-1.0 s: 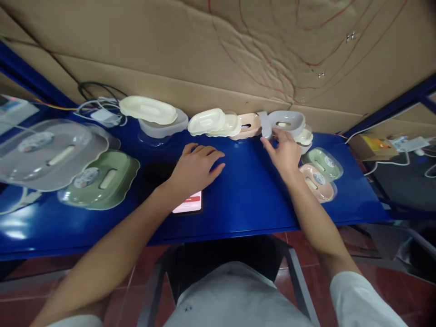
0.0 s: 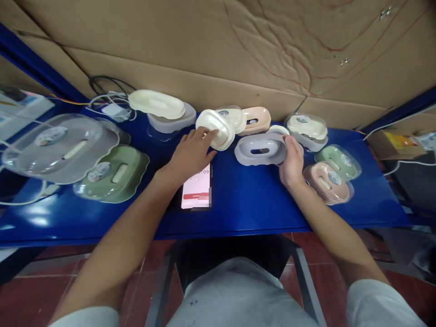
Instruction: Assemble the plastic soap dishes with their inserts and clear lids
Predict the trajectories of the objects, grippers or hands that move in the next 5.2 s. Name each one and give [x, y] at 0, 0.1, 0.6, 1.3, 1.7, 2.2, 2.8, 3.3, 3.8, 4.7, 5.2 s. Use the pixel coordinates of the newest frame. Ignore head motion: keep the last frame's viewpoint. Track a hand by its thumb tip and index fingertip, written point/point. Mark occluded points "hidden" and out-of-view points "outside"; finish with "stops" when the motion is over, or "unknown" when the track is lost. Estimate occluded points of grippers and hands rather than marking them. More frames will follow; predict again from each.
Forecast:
grey soap dish body: [260, 150] [267, 144] [261, 142] [254, 169] [251, 169] [247, 171] [256, 167] [249, 167] stops
cream soap dish insert: [215, 129] [217, 131] [254, 171] [255, 189] hidden hidden hidden hidden hidden hidden hidden
clear lid with sticker: [230, 116] [230, 116] [230, 116] [230, 116] [230, 116] [229, 116] [266, 156] [251, 159] [247, 159] [247, 163] [248, 163]
cream soap dish insert: [234, 122] [234, 122] [234, 122] [234, 122] [234, 122] [229, 122] [232, 138] stops
left hand: [212, 151]/[217, 131] [212, 150]/[219, 134] [243, 183]/[252, 173] [239, 180]/[251, 177] [242, 187]/[247, 181] [223, 126]/[226, 110] [244, 174]/[257, 158] [239, 180]/[253, 167] [236, 177]/[250, 168] stops
right hand: [289, 136]/[277, 139] [299, 133]/[285, 133] [279, 146]/[274, 142] [256, 197]/[253, 183] [261, 190]/[253, 185] [259, 187]/[256, 183] [261, 185]/[269, 160] [258, 185]/[257, 169] [257, 185]/[258, 162] [257, 192]/[251, 170] [260, 187]/[260, 165]

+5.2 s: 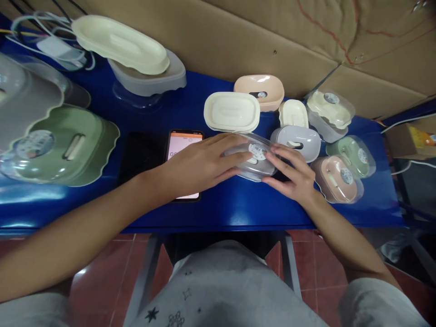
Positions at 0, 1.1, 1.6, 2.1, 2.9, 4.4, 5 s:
pink soap dish with clear lid: [337, 179] [337, 179] [363, 164] [365, 153] stops
green soap dish with clear lid: [352, 156] [352, 156] [371, 142] [373, 129] stops
grey soap dish body: [251, 160] [307, 203] [343, 186] [354, 180] stops
clear lid with sticker: [253, 154] [309, 199] [343, 182] [361, 179] stops
cream soap dish insert: [232, 112] [232, 112] [232, 112] [229, 123] [246, 162] hidden hidden
grey soap dish body: [296, 144] [296, 144] [296, 144] [296, 144] [259, 144] [250, 153] [251, 153]
clear lid with sticker: hidden hidden hidden hidden [266, 91] [252, 109] [245, 117]
peach soap dish body: [259, 93] [259, 93] [259, 93] [259, 93] [259, 93] [241, 83] [233, 106]
left hand: [238, 170]/[252, 160] [233, 154]/[232, 144] [225, 156]/[225, 144] [226, 158]/[225, 144] [235, 177]/[238, 174] [234, 171]/[236, 169] [234, 170]/[236, 168]
right hand: [261, 181]/[268, 157] [297, 220]/[316, 204] [329, 197]/[350, 184] [349, 196]/[372, 178] [265, 165]/[254, 154] [253, 122]/[243, 116] [255, 122]/[258, 105]

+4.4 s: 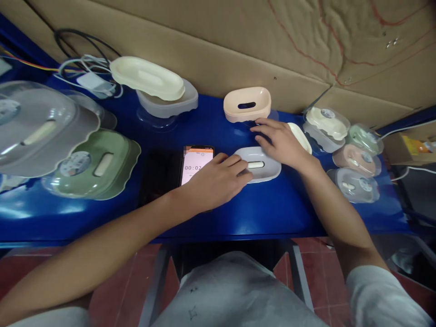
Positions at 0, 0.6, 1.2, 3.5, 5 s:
grey soap dish body: [257, 164] [258, 164] [262, 170] [383, 175] [383, 175]
clear lid with sticker: [258, 125] [252, 133] [279, 142] [389, 170] [389, 170]
peach soap dish body: [247, 104] [239, 122] [239, 122] [239, 122] [251, 135]
cream soap dish insert: [147, 78] [147, 78] [147, 78] [150, 78] [174, 69]
left hand: [243, 181]/[244, 179] [243, 181]/[245, 178] [244, 184]/[247, 183] [183, 127]/[159, 77] [177, 100]/[184, 89]
right hand: [258, 136]/[249, 130] [260, 136]/[262, 121] [280, 156]/[281, 132] [316, 174]/[336, 147] [259, 153]/[257, 143]

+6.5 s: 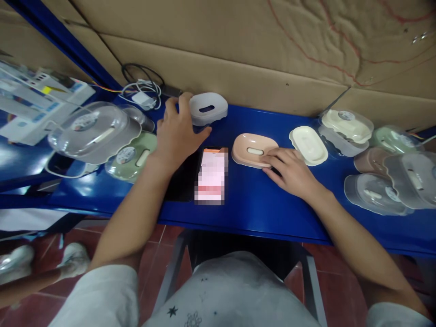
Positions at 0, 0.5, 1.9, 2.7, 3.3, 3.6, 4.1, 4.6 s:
peach soap dish body: [255, 151] [255, 150] [253, 150] [254, 149] [246, 120] stops
grey soap dish body: [208, 108] [215, 100] [227, 115] [227, 115] [221, 116] [243, 96] [272, 166] [274, 146]
clear lid with sticker: hidden [194, 109] [254, 144] [255, 144] [247, 112] stops
cream soap dish insert: [309, 145] [309, 145] [309, 145] [309, 145] [309, 145] [309, 145] [299, 138] [271, 148]
left hand: [210, 132]/[196, 99] [211, 127]/[195, 84] [246, 158]/[258, 141] [240, 148]/[248, 132] [219, 131]/[224, 126] [229, 125]/[233, 117] [249, 178]/[255, 181] [251, 169]/[255, 162]
right hand: [266, 169]/[259, 160] [266, 169]/[259, 159] [268, 162]/[261, 146] [268, 164]/[263, 150] [276, 152]/[278, 131] [276, 152]/[270, 134] [295, 153]/[292, 146] [284, 165]/[278, 167]

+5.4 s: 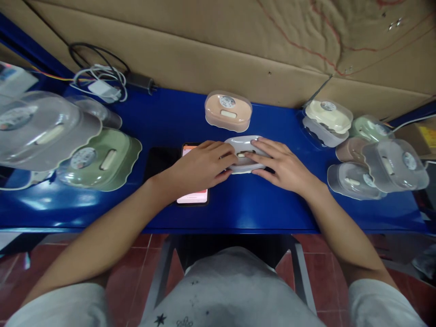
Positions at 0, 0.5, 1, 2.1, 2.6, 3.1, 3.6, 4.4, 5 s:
grey soap dish body: [245, 154] [243, 156] [246, 159] [246, 160] [246, 154] [244, 151] [246, 124] [231, 99] [231, 99]
clear lid with sticker: [329, 111] [329, 111] [324, 111] [245, 153] [245, 147] [244, 144] [247, 114] [229, 86] [229, 86]
cream soap dish insert: [328, 117] [328, 117] [328, 117] [328, 117] [328, 117] [328, 117] [328, 117] [318, 113] [261, 157]
left hand: [228, 168]/[234, 165] [228, 169]/[234, 165] [235, 175]/[235, 170] [230, 171]/[241, 156] [228, 163]/[240, 149] [224, 161]/[238, 144] [223, 144]/[235, 113] [216, 140]/[223, 116] [235, 179]/[249, 167]
right hand: [254, 172]/[245, 156] [254, 169]/[247, 158] [311, 135]/[335, 116] [259, 174]/[254, 147] [255, 175]/[251, 143] [253, 170]/[251, 138] [255, 149]/[257, 110] [302, 125]/[315, 106] [253, 177]/[248, 170]

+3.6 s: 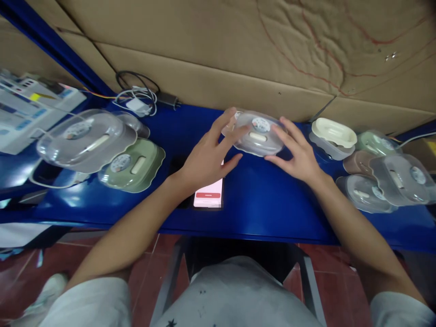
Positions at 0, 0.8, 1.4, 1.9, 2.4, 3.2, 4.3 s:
grey soap dish body: [258, 136] [244, 115] stops
clear lid with sticker: [260, 128] [244, 104] stops
cream soap dish insert: [334, 133] [324, 127] [273, 165] [261, 171] [257, 183] hidden hidden
grey soap dish body: [331, 148] [331, 148] [331, 148] [325, 135] [263, 162] [262, 166] [258, 166]
left hand: [238, 154]/[250, 128] [231, 150]/[238, 129] [246, 186]/[259, 175] [243, 176]/[254, 167] [245, 177]/[255, 169] [246, 180]/[251, 179] [245, 181]/[247, 177]
right hand: [265, 159]/[268, 125] [309, 137]/[321, 121] [263, 184]/[258, 178] [327, 145]/[331, 137] [268, 180]/[263, 172] [264, 185]/[256, 181] [313, 150]/[328, 136]

